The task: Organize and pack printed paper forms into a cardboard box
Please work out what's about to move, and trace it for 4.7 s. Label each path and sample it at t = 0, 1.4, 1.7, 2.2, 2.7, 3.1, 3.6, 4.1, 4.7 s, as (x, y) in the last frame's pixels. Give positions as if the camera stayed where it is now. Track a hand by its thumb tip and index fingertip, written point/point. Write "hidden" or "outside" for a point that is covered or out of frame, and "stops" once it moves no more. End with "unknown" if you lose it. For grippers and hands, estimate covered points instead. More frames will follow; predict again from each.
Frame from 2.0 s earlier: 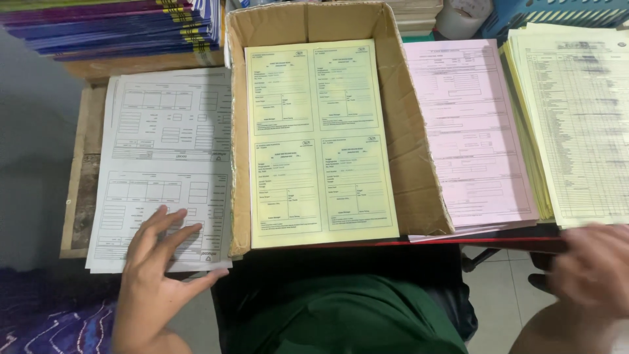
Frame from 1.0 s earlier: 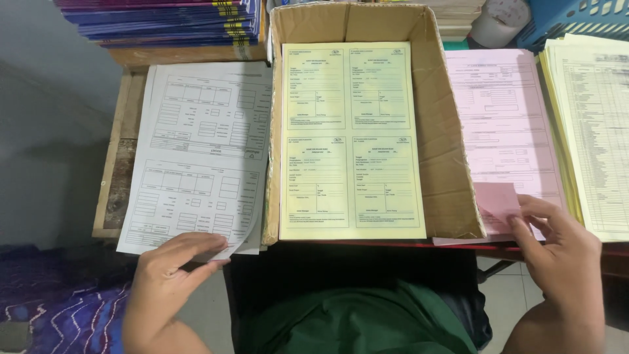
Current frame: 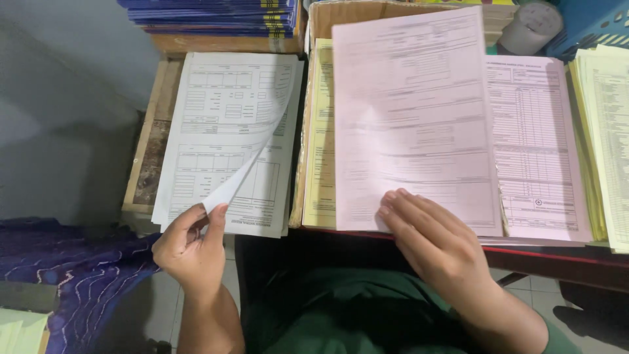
pink form with sections: (415, 123) (379, 59) (379, 59) (379, 59) (379, 59) (379, 59) (379, 59) (379, 59) hidden
white docket form: (224, 140) (387, 156) (396, 169) (432, 178) (486, 182) (393, 150) (377, 144) (383, 139) (383, 139)
left hand: (222, 209)/(208, 207) (374, 237)/(377, 240) (368, 238)/(372, 233) (449, 331)/(466, 299) (391, 270)/(406, 273) (376, 243)/(381, 244) (384, 242)/(380, 221) (311, 238)/(263, 185) (345, 255)/(299, 180)
right hand: (392, 229)/(383, 213) (459, 221)/(457, 234) (514, 233)/(535, 242) (465, 254)/(496, 209) (600, 224)/(582, 236) (528, 190)/(607, 132) (502, 212)/(540, 180) (495, 230)/(548, 193) (416, 259)/(518, 196)

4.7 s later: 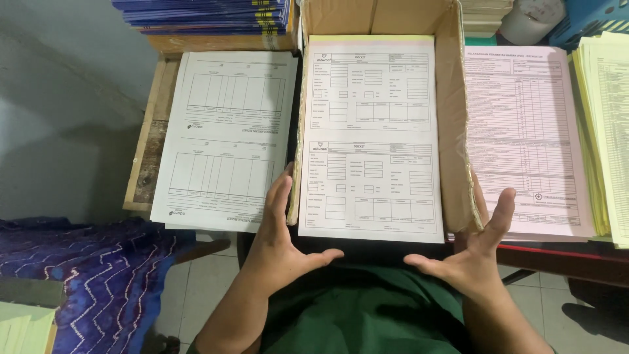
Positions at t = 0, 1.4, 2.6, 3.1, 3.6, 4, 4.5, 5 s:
smudged yellow checklist form: (609, 133) (609, 133) (609, 133) (555, 131) (493, 130) (439, 128) (365, 145) (370, 137)
left hand: (338, 254)/(287, 180) (317, 239)/(268, 175) (232, 241)/(224, 215) (213, 224)/(219, 210) (232, 230)/(232, 201) (240, 229)/(245, 192) (239, 231)/(245, 195) (231, 226)/(245, 199)
right hand: (410, 258)/(511, 194) (478, 245)/(539, 175) unknown

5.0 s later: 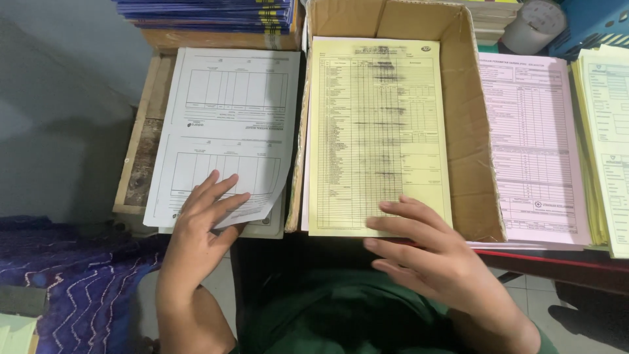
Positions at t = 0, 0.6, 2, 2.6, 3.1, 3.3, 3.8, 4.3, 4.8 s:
pink checklist form: (531, 146) (531, 146) (368, 136) (346, 64) (346, 64) (346, 64) (346, 64) (346, 64) hidden
white material request form: (226, 136) (227, 134) (215, 143) (252, 180) (384, 145) (399, 150) (402, 170) (383, 154) (383, 132)
left hand: (233, 225)/(249, 197) (238, 226)/(249, 196) (196, 197)/(201, 214) (337, 311)/(335, 251) (309, 259)/(312, 237) (315, 245)/(314, 235) (393, 261)/(397, 258) (389, 249)/(384, 213) (379, 236)/(375, 209)
right hand: (380, 263)/(372, 240) (528, 249)/(512, 231) (358, 241)/(340, 225) (365, 233)/(364, 191) (504, 121)/(497, 105) (506, 94)/(498, 85) (540, 153)/(587, 103) (509, 231)/(558, 202) (517, 237)/(541, 200)

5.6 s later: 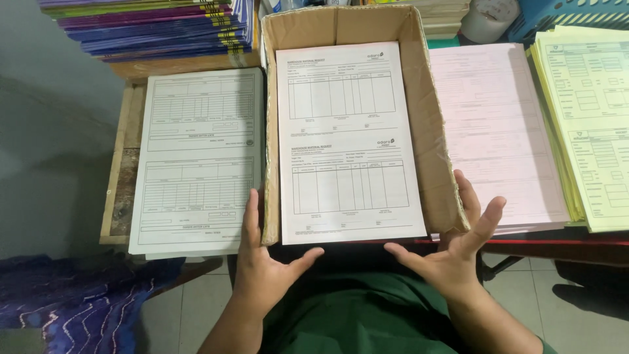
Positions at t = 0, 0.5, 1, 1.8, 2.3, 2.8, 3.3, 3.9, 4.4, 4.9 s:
yellow docket form: (592, 126) (592, 126) (592, 126) (592, 126) (621, 139) (486, 143) (368, 145) (343, 143) stops
left hand: (315, 251)/(251, 192) (309, 246)/(247, 193) (311, 256)/(262, 195) (252, 250)/(218, 211) (210, 232)/(196, 222) (233, 240)/(220, 216) (229, 237)/(219, 213) (231, 237)/(217, 214) (227, 238)/(215, 214) (226, 259)/(215, 231)
right hand: (391, 242)/(502, 205) (535, 223)/(627, 200) (599, 235)/(604, 213) (620, 243)/(615, 214) (624, 236)/outside unknown

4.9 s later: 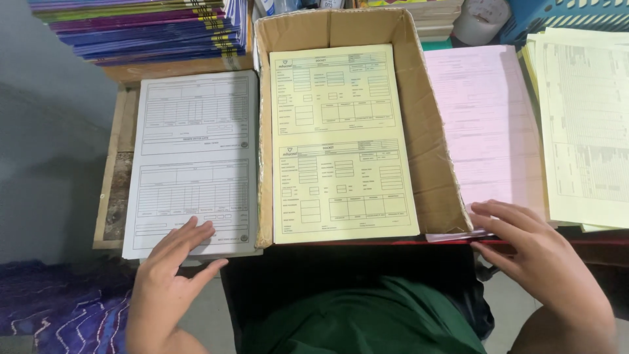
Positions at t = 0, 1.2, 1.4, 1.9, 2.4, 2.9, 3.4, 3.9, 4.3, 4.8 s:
faintly printed pink form: (485, 136) (486, 148) (489, 129) (330, 144) (308, 143) stops
white form with two tables: (193, 160) (197, 162) (197, 160) (198, 159) (188, 184) (233, 197) (214, 221) (207, 214) (239, 197) (353, 182)
left hand: (224, 262)/(213, 232) (196, 250)/(182, 242) (195, 242)/(180, 240) (197, 236)/(184, 232) (171, 245)/(143, 224) (329, 334)/(331, 272) (302, 286)/(320, 217) (267, 302)/(321, 241) (248, 348)/(309, 301) (324, 316)/(329, 305)
right hand: (478, 248)/(469, 214) (520, 205)/(526, 194) (546, 212)/(538, 204) (330, 246)/(319, 228) (324, 259)/(310, 223) (339, 255)/(334, 200) (313, 246)/(322, 179) (309, 250)/(305, 186) (334, 243)/(330, 197) (479, 138)/(505, 92)

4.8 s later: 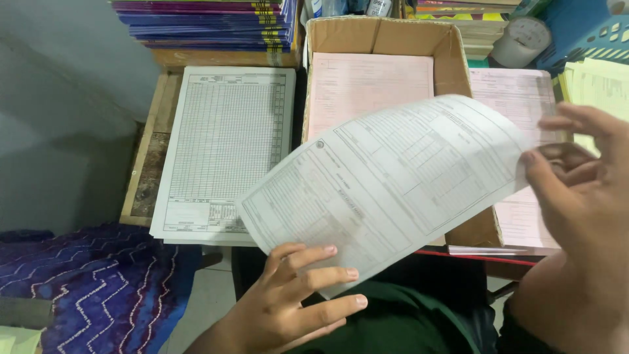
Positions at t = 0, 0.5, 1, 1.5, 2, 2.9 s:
white form with two tables: (388, 187) (404, 161) (377, 152) (378, 143) stops
left hand: (350, 315)/(360, 304) (372, 274)/(377, 272) (413, 247)/(414, 254) (366, 295)/(369, 287) (326, 264)/(287, 191) (331, 253)/(322, 222)
right hand: (527, 156)/(562, 112) (528, 102)/(544, 73) (499, 183)/(525, 146) (495, 250)/(534, 217) (462, 260)/(506, 200) (580, 252)/(603, 213)

